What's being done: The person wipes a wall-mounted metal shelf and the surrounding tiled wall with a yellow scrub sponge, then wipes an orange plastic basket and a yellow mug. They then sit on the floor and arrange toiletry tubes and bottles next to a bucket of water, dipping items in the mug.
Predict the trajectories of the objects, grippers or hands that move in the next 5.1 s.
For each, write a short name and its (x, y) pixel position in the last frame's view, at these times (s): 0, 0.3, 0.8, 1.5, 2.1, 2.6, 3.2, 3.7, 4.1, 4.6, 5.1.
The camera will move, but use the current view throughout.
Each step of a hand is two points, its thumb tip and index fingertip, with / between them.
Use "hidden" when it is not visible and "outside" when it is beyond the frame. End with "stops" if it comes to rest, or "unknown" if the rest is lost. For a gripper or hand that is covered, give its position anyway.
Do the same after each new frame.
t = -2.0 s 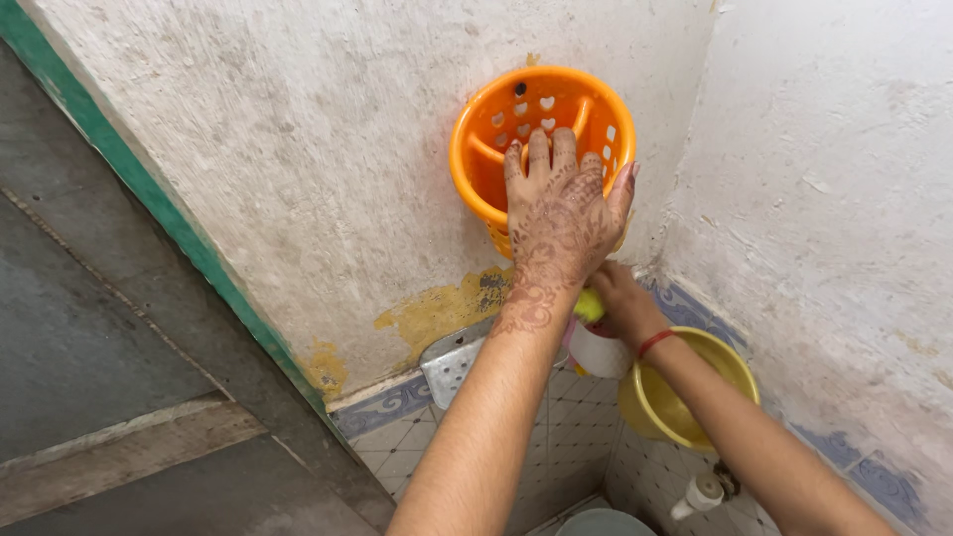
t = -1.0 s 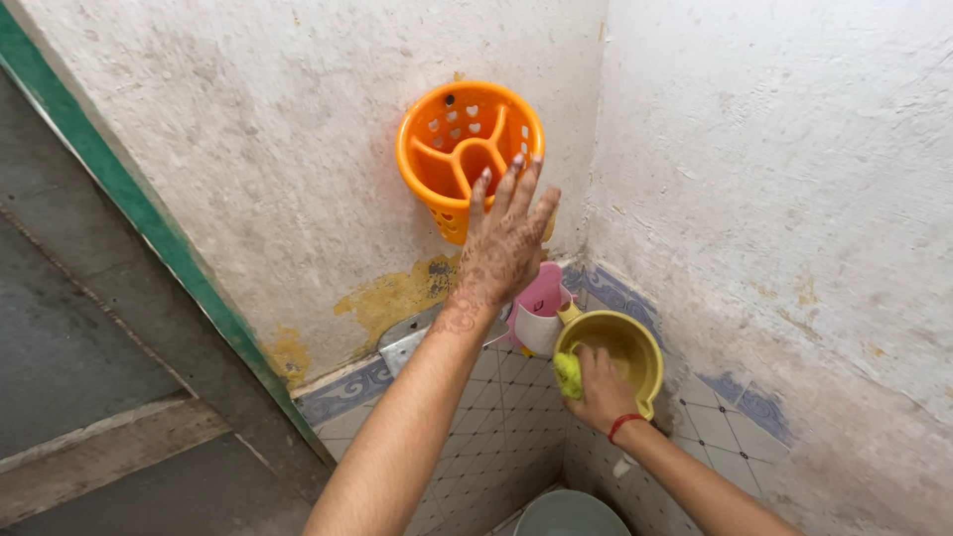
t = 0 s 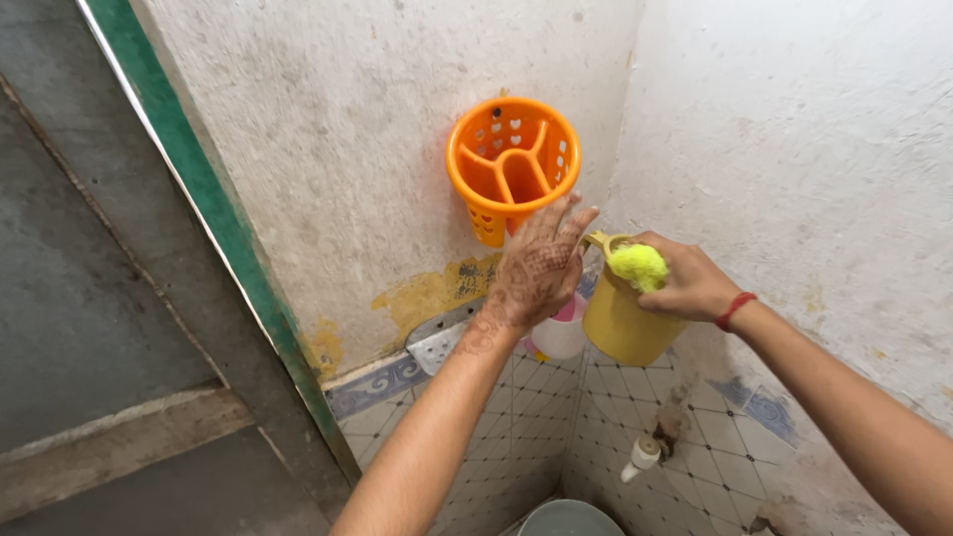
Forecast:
yellow scrub sponge: (637, 266) (704, 311) (816, 454) outside outside outside outside outside outside outside outside
yellow plastic mug: (636, 310) (693, 352) (800, 455) outside outside outside outside outside outside outside outside
left hand: (578, 253)/(591, 207) (611, 239)/(608, 252) (729, 355)/(727, 351) outside outside outside outside outside outside outside outside
right hand: (643, 301)/(622, 247) (724, 352)/(670, 300) (846, 513)/(787, 419) outside outside outside outside outside outside outside outside

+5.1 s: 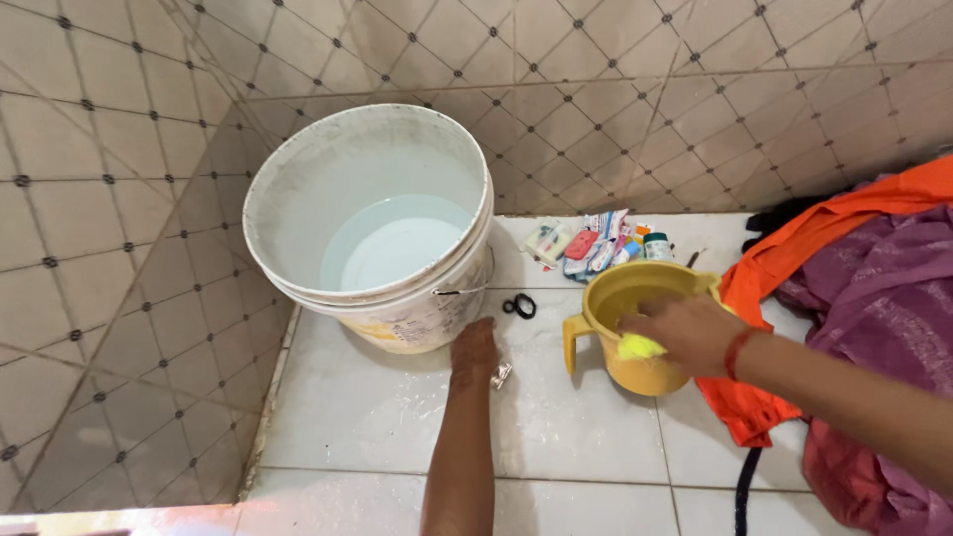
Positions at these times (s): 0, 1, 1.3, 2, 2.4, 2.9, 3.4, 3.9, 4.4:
yellow scrub sponge: (640, 345) (635, 286) (565, 319) (514, 336) stops
yellow plastic mug: (648, 328) (672, 334) (672, 334) (672, 334) (668, 329) (697, 385) stops
small silver foil sachet: (500, 374) (545, 265) (514, 162) (532, 179) (537, 195) (533, 193) (537, 190) (534, 189) (539, 178)
white tube with green cap: (658, 250) (658, 250) (658, 250) (658, 250) (658, 250) (658, 250) (664, 266) (659, 247) (651, 215)
left hand: (488, 331)/(492, 313) (540, 285)/(546, 269) (518, 174)/(518, 186) (511, 191)/(526, 169) (514, 205)/(529, 191) (519, 208)/(529, 198) (518, 208)/(529, 194) (516, 207)/(526, 196) (522, 196)/(529, 179)
right hand: (664, 362)/(620, 326) (614, 256)/(619, 246) (559, 301)/(562, 280) (592, 272)/(604, 248) (603, 301)/(632, 281) (658, 272)/(664, 274) (656, 267)/(679, 248) (657, 266)/(671, 249) (642, 221)/(650, 214)

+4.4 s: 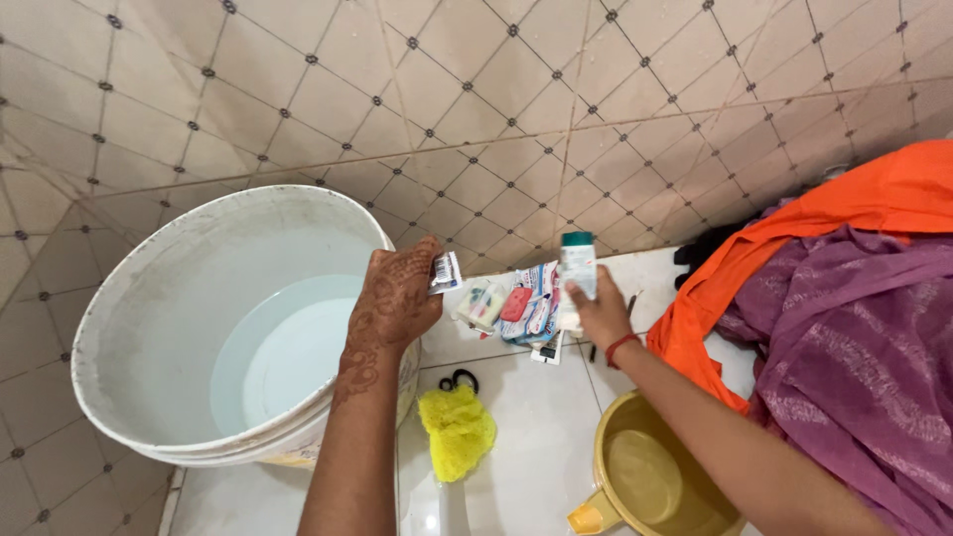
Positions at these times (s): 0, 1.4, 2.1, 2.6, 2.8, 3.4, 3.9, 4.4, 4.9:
yellow plastic mug: (663, 469) (663, 469) (658, 430) (616, 378) (615, 378) (275, 141) (318, 325) (289, 335) (218, 164)
small silver foil sachet: (445, 272) (441, 272) (442, 265) (447, 263) (439, 264) (155, 308) (124, 345) (128, 356) (123, 336)
white tube with green cap: (578, 275) (422, 342) (422, 340) (417, 347) (410, 352) (122, 387) (84, 409) (98, 397) (123, 367)
left hand: (434, 285)/(438, 267) (470, 294)/(446, 244) (466, 290)/(449, 262) (462, 286)/(454, 268) (459, 282)/(446, 262) (181, 296)/(120, 275) (146, 318)/(114, 320) (140, 317)/(127, 329) (138, 299)/(117, 317)
right hand: (569, 283)/(577, 273) (542, 370)/(531, 358) (601, 452)/(619, 447) (670, 446)/(658, 371) (648, 424)/(661, 396) (404, 200)/(411, 158) (318, 325)/(314, 311) (307, 328)/(299, 304) (339, 142)/(351, 102)

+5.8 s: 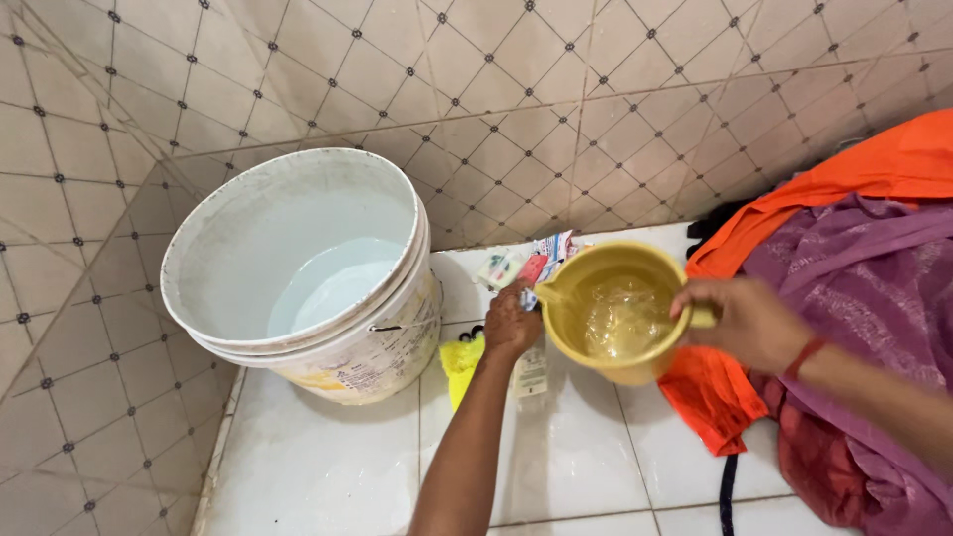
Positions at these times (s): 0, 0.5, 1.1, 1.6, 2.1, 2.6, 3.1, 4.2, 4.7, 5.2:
yellow plastic mug: (618, 311) (623, 355) stops
small silver foil sachet: (527, 299) (518, 255) (490, 311) (515, 357) (523, 349) (533, 340) (525, 373) (545, 315) (541, 303) (536, 307)
white tube with green cap: (530, 357) (507, 305) (513, 359) (543, 393) stops
left hand: (543, 302)/(528, 280) (545, 283)/(527, 265) (515, 304)/(509, 308) (535, 351)/(528, 349) (513, 315)/(525, 335) (530, 316)/(546, 335) (523, 334)/(541, 336) (532, 312)/(540, 316) (530, 319)/(533, 307) (526, 304)/(521, 295)
right hand: (674, 337)/(667, 311) (667, 358)/(659, 329) (591, 361)/(594, 377) (590, 348)/(588, 357) (582, 304)/(581, 318) (598, 332)/(591, 342) (552, 318)/(553, 332) (548, 311)/(548, 307) (551, 306)/(555, 294) (547, 295)/(549, 302)

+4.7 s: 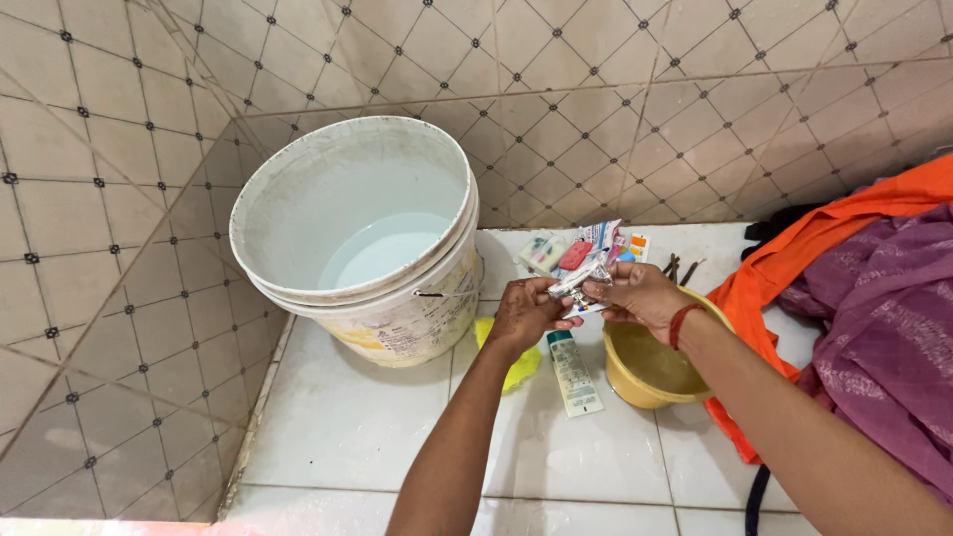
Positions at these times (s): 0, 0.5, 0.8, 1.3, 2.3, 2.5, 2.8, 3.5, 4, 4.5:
small silver foil sachet: (581, 283) (575, 286) (571, 283) (561, 284) (559, 279) (556, 282) (556, 286) hidden hidden (561, 332)
left hand: (567, 298)/(572, 287) (565, 283)/(560, 272) (555, 278)/(552, 254) (550, 246)/(562, 241) (545, 236)/(563, 228) (540, 239)/(558, 228) (544, 238)/(561, 232) (569, 331)/(552, 321) (583, 368)/(550, 328) (588, 358)/(571, 319)
right hand: (592, 286)/(596, 275) (589, 275)/(589, 283) (591, 283)/(587, 279) (572, 289)/(569, 274) (576, 269)/(573, 282) (574, 278)/(570, 278) (574, 290)/(564, 281) (647, 331)/(642, 331) (654, 339)/(652, 345) (590, 295)/(585, 309)

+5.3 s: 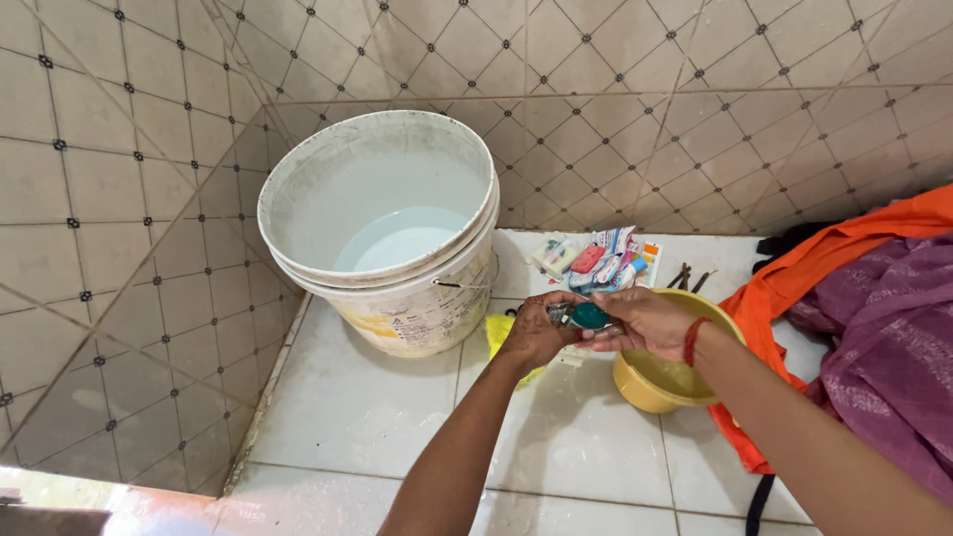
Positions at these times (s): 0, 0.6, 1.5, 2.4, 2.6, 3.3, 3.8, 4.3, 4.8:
small silver foil sachet: (558, 313) (568, 311) (566, 334) (572, 324) (572, 321) (538, 315) (523, 311) (550, 317) (544, 325)
white tube with green cap: (587, 323) (583, 351) (646, 281) (629, 302) (630, 299) (612, 311) (591, 318) (583, 339) (566, 346)
left hand: (587, 337)/(584, 310) (602, 321)/(586, 304) (604, 356)/(596, 337) (606, 318)/(601, 323) (613, 322)/(597, 317) (554, 318)/(556, 308) (539, 303)/(538, 312) (593, 337)/(569, 318) (583, 329)/(554, 324)
right hand: (598, 294)/(583, 315) (608, 281)/(604, 310) (679, 222)/(677, 253) (652, 243)/(649, 276) (655, 242)/(652, 274) (633, 269)/(638, 286) (600, 294)/(619, 291) (588, 303)/(585, 296) (646, 332)/(649, 349)

